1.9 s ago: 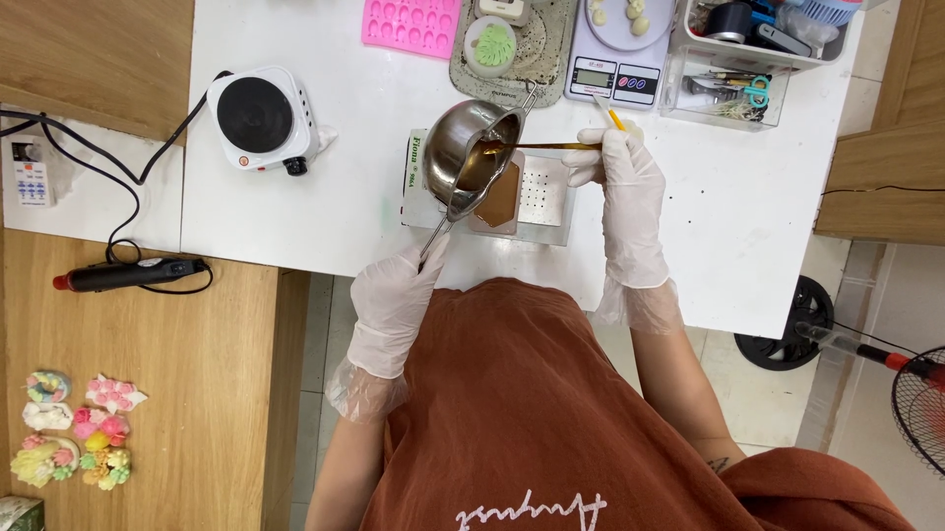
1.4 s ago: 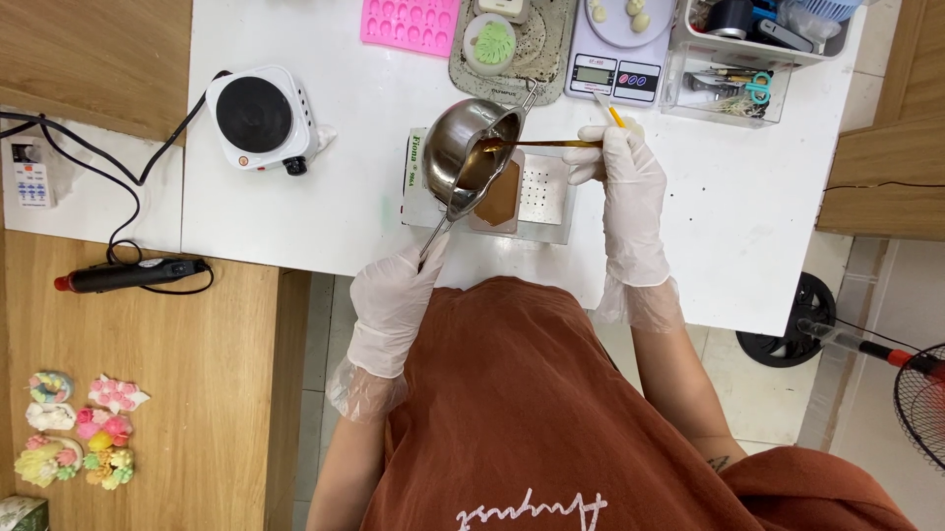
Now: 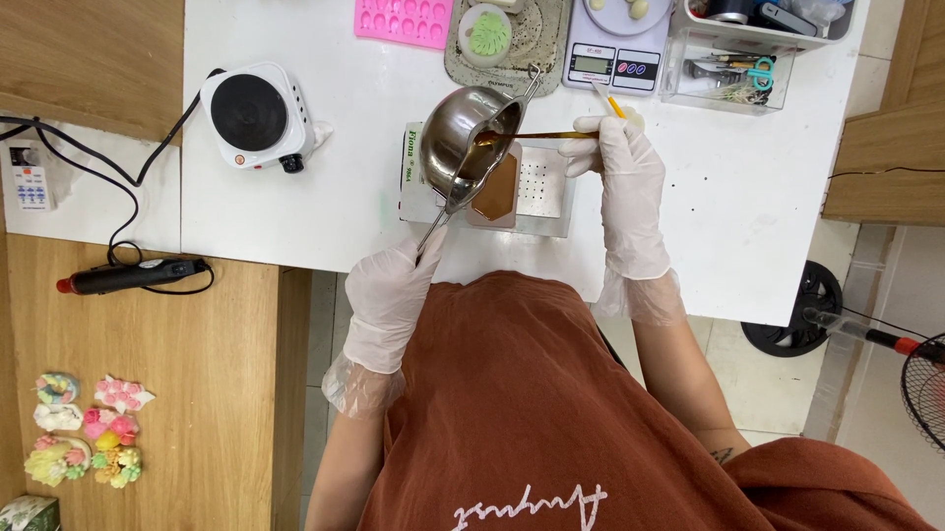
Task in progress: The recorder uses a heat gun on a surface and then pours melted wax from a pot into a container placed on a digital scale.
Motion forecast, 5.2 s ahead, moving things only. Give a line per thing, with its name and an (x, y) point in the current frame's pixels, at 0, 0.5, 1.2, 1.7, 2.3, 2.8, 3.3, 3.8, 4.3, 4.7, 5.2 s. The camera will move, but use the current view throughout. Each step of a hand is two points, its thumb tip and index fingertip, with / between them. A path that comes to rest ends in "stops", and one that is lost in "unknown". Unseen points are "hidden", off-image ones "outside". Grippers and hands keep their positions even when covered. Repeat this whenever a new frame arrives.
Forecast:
left hand: (441, 236)/(413, 268) (441, 236)/(415, 266) (442, 237)/(417, 267) (442, 234)/(418, 265) (441, 235)/(416, 266) (439, 235)/(419, 254) (438, 233)/(423, 236) (443, 231)/(419, 255) (443, 232)/(419, 255) (442, 230)/(419, 255) (440, 230)/(423, 243)

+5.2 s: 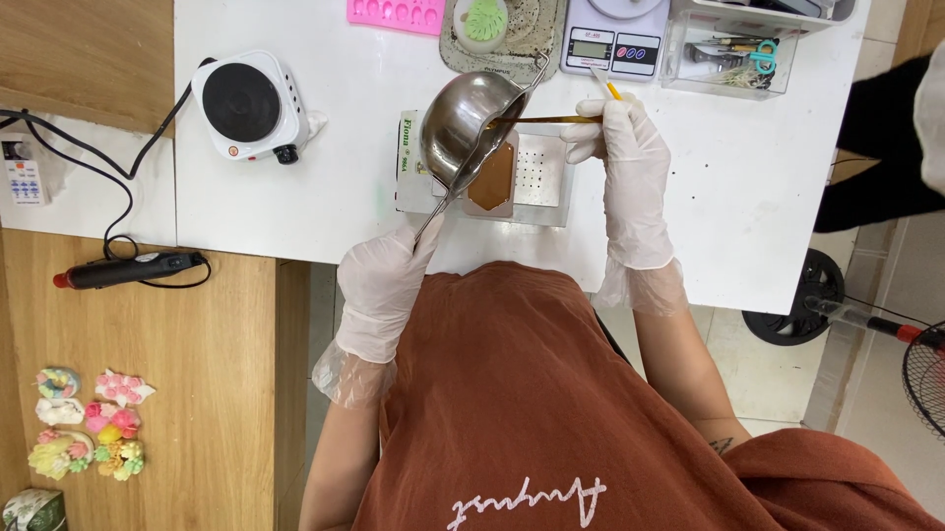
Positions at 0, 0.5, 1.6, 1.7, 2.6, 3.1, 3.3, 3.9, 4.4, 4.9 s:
stainless steel melting pot: (471, 130) (472, 129) (468, 132) (468, 132) (464, 132) (452, 135) (448, 131) (444, 135) stops
long gold spoon: (543, 119) (544, 119) (543, 120) (543, 119) (538, 118) (526, 107) (518, 105) (516, 112) stops
left hand: (437, 221)/(420, 233) (439, 221)/(414, 248) (437, 225)/(407, 257) (437, 224)/(405, 261) (432, 224)/(414, 245) (431, 229)/(410, 251) (429, 228)/(410, 249) (424, 231)/(405, 248) (424, 231)/(406, 256) (424, 232)/(398, 269)
right hand: (616, 105)/(585, 110) (617, 103)/(586, 111) (614, 104)/(583, 112) (613, 104)/(581, 112) (612, 105)/(580, 110) (602, 83)/(568, 91) (589, 82)/(556, 94) (583, 90)/(552, 99) stops

